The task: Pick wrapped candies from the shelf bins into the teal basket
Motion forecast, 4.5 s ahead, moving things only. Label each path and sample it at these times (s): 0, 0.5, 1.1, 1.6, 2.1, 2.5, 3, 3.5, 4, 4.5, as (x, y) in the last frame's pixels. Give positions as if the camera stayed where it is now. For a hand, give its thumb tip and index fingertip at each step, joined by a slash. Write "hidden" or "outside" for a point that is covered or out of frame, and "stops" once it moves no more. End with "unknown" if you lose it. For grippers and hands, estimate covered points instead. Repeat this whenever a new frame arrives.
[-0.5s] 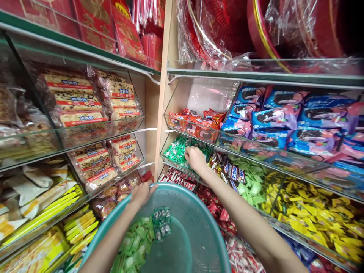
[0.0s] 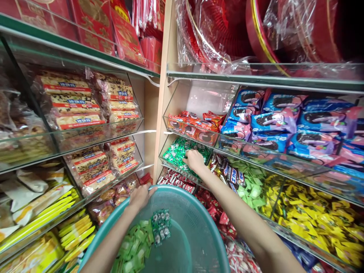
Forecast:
teal plastic basket: (162, 234) (160, 245) (160, 253) (159, 254) (159, 253) (158, 248) (160, 239) (160, 235) (160, 235) (160, 243)
green and white wrapped candy: hidden (187, 158) (161, 225) (159, 240) (158, 244) (158, 242) hidden hidden hidden hidden
green and white wrapped candy: hidden hidden hidden hidden hidden hidden hidden hidden (181, 161) (163, 191)
right hand: (184, 159)/(187, 157) (186, 155)/(188, 158) (162, 221)/(164, 230) (159, 237)/(162, 245) (160, 238)/(161, 245) (160, 242)/(163, 247) (158, 230)/(165, 242) (180, 162)/(183, 161) (180, 161)/(183, 164) (167, 191)/(167, 199)

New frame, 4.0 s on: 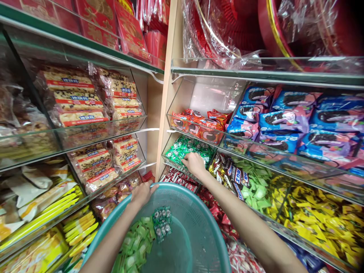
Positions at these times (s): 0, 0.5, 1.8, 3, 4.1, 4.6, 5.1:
teal plastic basket: (162, 233) (162, 241) (162, 234) (163, 226) (161, 244) stops
green and white wrapped candy: (184, 160) (165, 190) (163, 229) hidden hidden hidden hidden
green and white wrapped candy: hidden hidden hidden (186, 156) (170, 222) (171, 225) (173, 227)
right hand: (183, 160)/(185, 163) (170, 190)/(169, 198) (165, 227)/(171, 235) (187, 155)/(187, 156) (172, 221)/(174, 224) unknown

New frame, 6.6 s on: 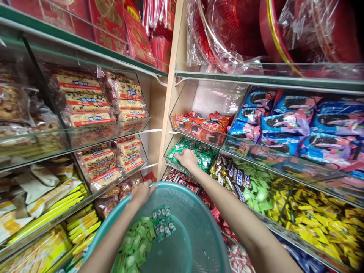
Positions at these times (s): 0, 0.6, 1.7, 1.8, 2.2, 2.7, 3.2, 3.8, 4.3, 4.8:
teal plastic basket: (162, 233) (162, 241) (161, 243) (161, 242) (160, 237) (163, 231) (164, 230) (162, 235) (162, 240) (161, 243)
green and white wrapped candy: (176, 155) (172, 167) (172, 225) (171, 225) hidden hidden hidden hidden hidden hidden
green and white wrapped candy: hidden hidden hidden hidden hidden hidden hidden (183, 158) (168, 193) (159, 214)
right hand: (176, 155)/(180, 157) (171, 167)/(174, 169) (175, 219)/(176, 219) (174, 219)/(176, 219) (174, 221)/(175, 220) (179, 184)/(178, 186) (181, 156)/(187, 157) (183, 157)/(188, 157) (167, 192)/(170, 191) (160, 213)/(164, 208)

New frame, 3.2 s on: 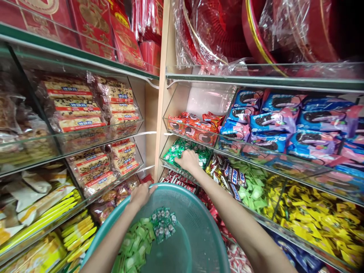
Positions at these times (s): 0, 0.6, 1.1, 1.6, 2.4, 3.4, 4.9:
teal plastic basket: (161, 233) (159, 238) (160, 243) (159, 246) (160, 241) (160, 233) (159, 249)
green and white wrapped candy: hidden (179, 159) (164, 195) (157, 217) hidden hidden hidden
green and white wrapped candy: hidden hidden hidden hidden hidden (175, 156) (154, 229)
right hand: (177, 158)/(182, 158) (179, 158)/(184, 158) (163, 194)/(167, 193) (157, 215)/(161, 210) (150, 218)/(151, 211) (173, 157)/(176, 157) (156, 234)/(158, 235)

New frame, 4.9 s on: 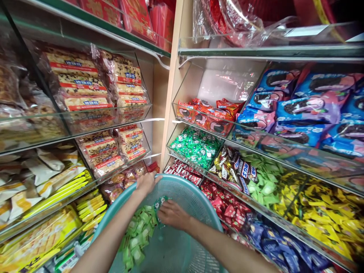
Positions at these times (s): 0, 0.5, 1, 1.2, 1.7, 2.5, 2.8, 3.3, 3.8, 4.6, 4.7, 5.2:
teal plastic basket: (163, 229) (164, 228) (164, 220) (163, 218) (163, 217) (163, 226) (162, 227) (163, 223) (164, 221) (163, 223) (162, 224) (162, 228)
green and white wrapped candy: hidden hidden hidden hidden (175, 144) (172, 203) (175, 207) (175, 204) hidden hidden hidden hidden
green and white wrapped candy: hidden hidden hidden hidden hidden hidden hidden hidden hidden (189, 153) (189, 152) (165, 185)
right hand: (160, 216)/(162, 217) (160, 223)/(163, 221) (176, 146)/(175, 146) (178, 143)/(177, 142) (174, 145)/(175, 144) (170, 203)/(171, 202) (178, 208)/(176, 207) (177, 202)/(175, 201) (187, 148)/(188, 149) (189, 151)/(190, 151) (190, 151)/(191, 151) (166, 184)/(167, 187)

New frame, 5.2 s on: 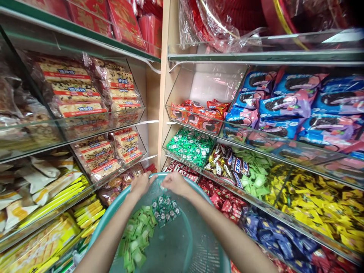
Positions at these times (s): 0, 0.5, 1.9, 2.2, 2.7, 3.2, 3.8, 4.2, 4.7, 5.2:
teal plastic basket: (162, 228) (160, 229) (163, 220) (162, 221) (162, 225) (161, 232) (160, 231) (161, 227) (162, 223) (162, 227)
green and white wrapped candy: (163, 186) (175, 204) hidden hidden hidden hidden hidden hidden hidden hidden
green and white wrapped candy: hidden hidden hidden (185, 149) (183, 148) (172, 203) (174, 206) hidden hidden hidden
right hand: (164, 184)/(164, 187) (178, 203)/(176, 205) (188, 151)/(185, 153) (186, 152)/(185, 154) (182, 144)/(181, 148) (174, 203)/(174, 205) (177, 205)/(176, 208) (182, 158)/(180, 161) (185, 154)/(188, 152) (190, 145)/(189, 148)

